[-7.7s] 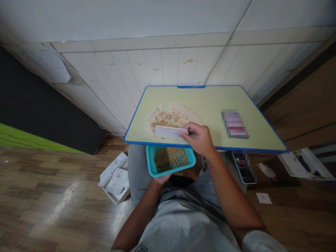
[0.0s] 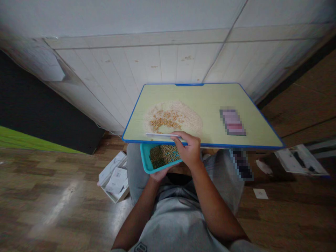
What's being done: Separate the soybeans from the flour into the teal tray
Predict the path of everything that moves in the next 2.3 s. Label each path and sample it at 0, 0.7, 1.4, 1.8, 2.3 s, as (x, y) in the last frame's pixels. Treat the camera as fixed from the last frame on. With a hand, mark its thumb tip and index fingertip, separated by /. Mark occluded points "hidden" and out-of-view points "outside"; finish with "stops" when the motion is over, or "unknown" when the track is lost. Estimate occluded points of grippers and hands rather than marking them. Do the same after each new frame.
white flat plastic scraper: (163, 136) (177, 130) (188, 125) stops
right hand: (172, 137)/(168, 137) (187, 132)/(184, 131) (195, 130)/(195, 129) stops

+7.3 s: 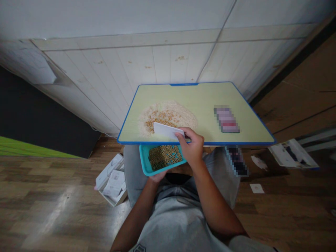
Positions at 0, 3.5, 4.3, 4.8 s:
white flat plastic scraper: (169, 131) (173, 120) (170, 126) (164, 132)
right hand: (177, 133)/(174, 132) (181, 121)/(178, 120) (178, 125)/(176, 124) (171, 131)/(170, 129)

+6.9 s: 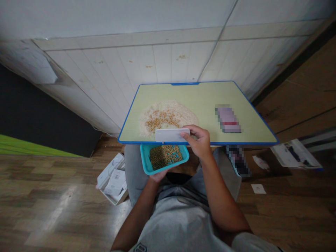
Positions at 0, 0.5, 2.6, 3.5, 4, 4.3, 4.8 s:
white flat plastic scraper: (172, 135) (181, 125) (171, 126) (172, 124) (169, 128) (170, 132) (168, 131)
right hand: (180, 133)/(179, 131) (188, 126)/(188, 124) (178, 127)/(176, 125) (180, 124)/(178, 122) (177, 128)/(176, 125) (177, 131)/(176, 129) (176, 131)/(174, 129)

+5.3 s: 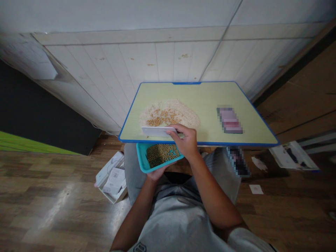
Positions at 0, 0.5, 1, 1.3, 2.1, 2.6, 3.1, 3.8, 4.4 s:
white flat plastic scraper: (160, 132) (158, 134) (162, 132) (165, 131) (170, 125) (173, 123) stops
right hand: (168, 131)/(164, 130) (167, 133)/(164, 133) (171, 132)/(168, 131) (174, 131)/(171, 129) (178, 126)/(177, 123) (181, 124)/(180, 121) (183, 125)/(180, 115) (182, 127)/(173, 123) (184, 129)/(174, 123)

